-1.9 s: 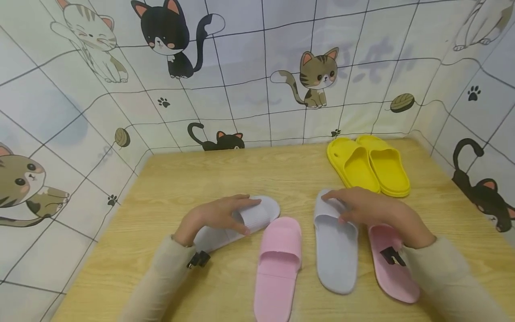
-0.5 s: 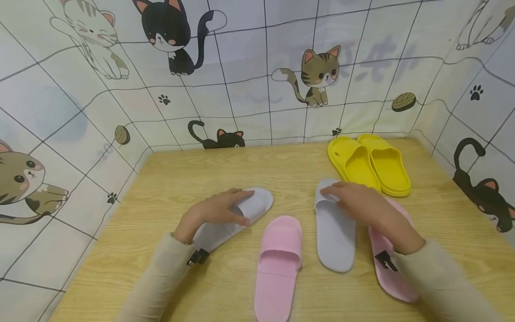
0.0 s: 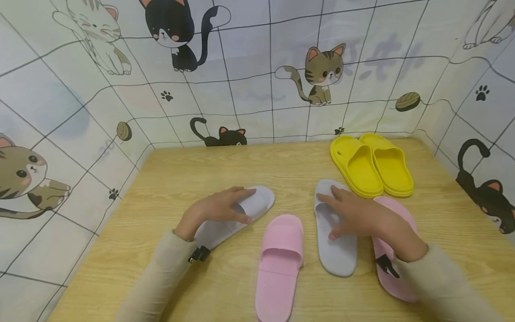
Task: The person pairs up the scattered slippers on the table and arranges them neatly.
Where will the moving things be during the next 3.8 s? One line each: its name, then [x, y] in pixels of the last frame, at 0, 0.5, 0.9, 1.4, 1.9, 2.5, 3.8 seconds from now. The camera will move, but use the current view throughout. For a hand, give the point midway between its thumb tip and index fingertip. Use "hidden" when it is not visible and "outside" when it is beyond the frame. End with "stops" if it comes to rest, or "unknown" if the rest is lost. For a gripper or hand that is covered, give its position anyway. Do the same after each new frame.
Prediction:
right hand: [325, 217] [326, 220] [327, 220] [326, 222] [325, 221] [323, 220] [321, 232]

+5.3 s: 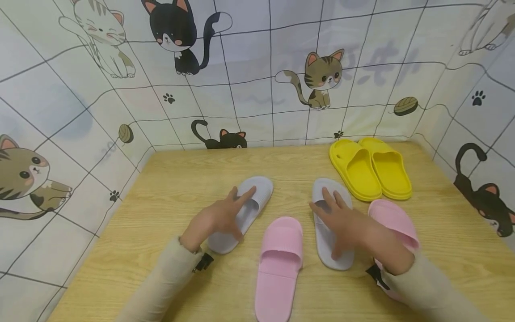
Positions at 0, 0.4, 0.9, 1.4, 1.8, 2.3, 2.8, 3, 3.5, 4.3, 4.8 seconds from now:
light gray slipper: [241, 215] [241, 215] [242, 215] [243, 214] [245, 210] [249, 201] [261, 189] [268, 185] [281, 178] [287, 176] [288, 177]
light gray slipper: [333, 224] [333, 224] [332, 224] [333, 222] [331, 214] [327, 201] [322, 188] [321, 183] [320, 175] stops
left hand: [252, 213] [250, 218] [250, 219] [254, 217] [256, 212] [264, 199] [276, 186] [283, 181] [296, 174] [301, 170] [302, 170]
right hand: [323, 232] [321, 238] [320, 238] [321, 236] [320, 228] [316, 212] [314, 197] [313, 192] [312, 182] stops

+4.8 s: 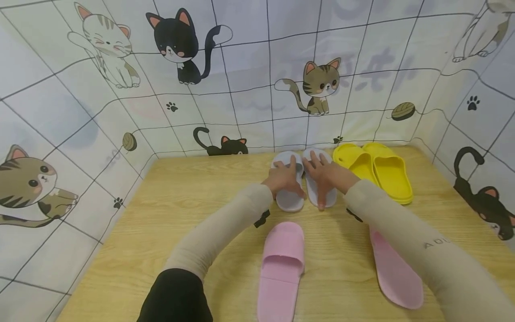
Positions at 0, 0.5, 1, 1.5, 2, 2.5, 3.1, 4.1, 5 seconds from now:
left hand: [302, 174] [297, 172] [293, 214] [289, 233] [286, 242] stops
right hand: [313, 183] [326, 189] [372, 206] [371, 214] [380, 216] [375, 218] [373, 218] stops

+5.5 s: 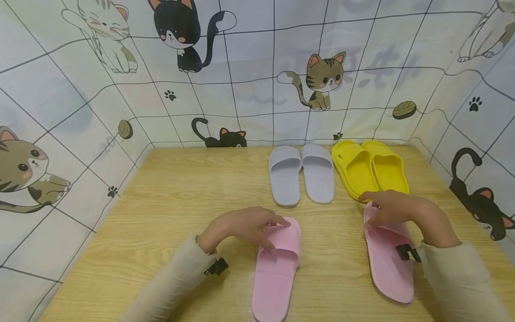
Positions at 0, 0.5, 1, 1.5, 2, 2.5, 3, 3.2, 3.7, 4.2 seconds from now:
right hand: [367, 214] [365, 215] [364, 214] [361, 213] [360, 213] stops

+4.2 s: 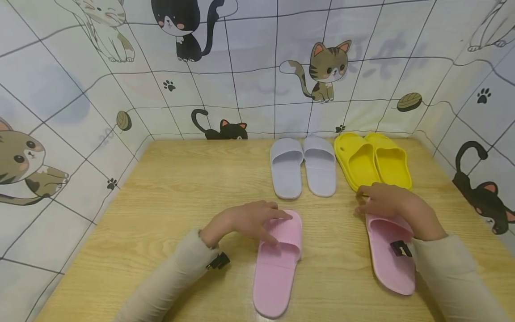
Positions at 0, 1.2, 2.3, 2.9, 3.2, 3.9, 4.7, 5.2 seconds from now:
pink slipper: [278, 263] [278, 263] [253, 242] [247, 233] [244, 228] [235, 216] [222, 205] [223, 207]
pink slipper: [390, 244] [389, 246] [357, 244] [340, 243] [338, 248] [301, 252] [270, 240] [269, 239]
left hand: [287, 232] [287, 232] [260, 217] [253, 210] [250, 206] [238, 193] [232, 182] [241, 213]
right hand: [359, 206] [375, 215] [338, 214] [324, 215] [317, 219] [280, 226] [250, 220] [265, 260]

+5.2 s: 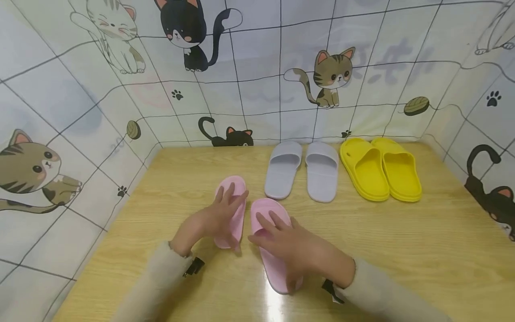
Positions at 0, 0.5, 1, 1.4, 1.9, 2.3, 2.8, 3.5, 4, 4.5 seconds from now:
pink slipper: [229, 213] [218, 211] [209, 196] [218, 182] [230, 175] [234, 174] [234, 174] [234, 173] [234, 174] hidden
pink slipper: [275, 245] [263, 243] [241, 204] [249, 186] [260, 178] [261, 176] stops
left hand: [247, 219] [234, 216] [224, 198] [232, 184] [245, 176] stops
right hand: [272, 267] [254, 258] [233, 218] [239, 193] [250, 187] [251, 183] [250, 182] [259, 199] [285, 190] unknown

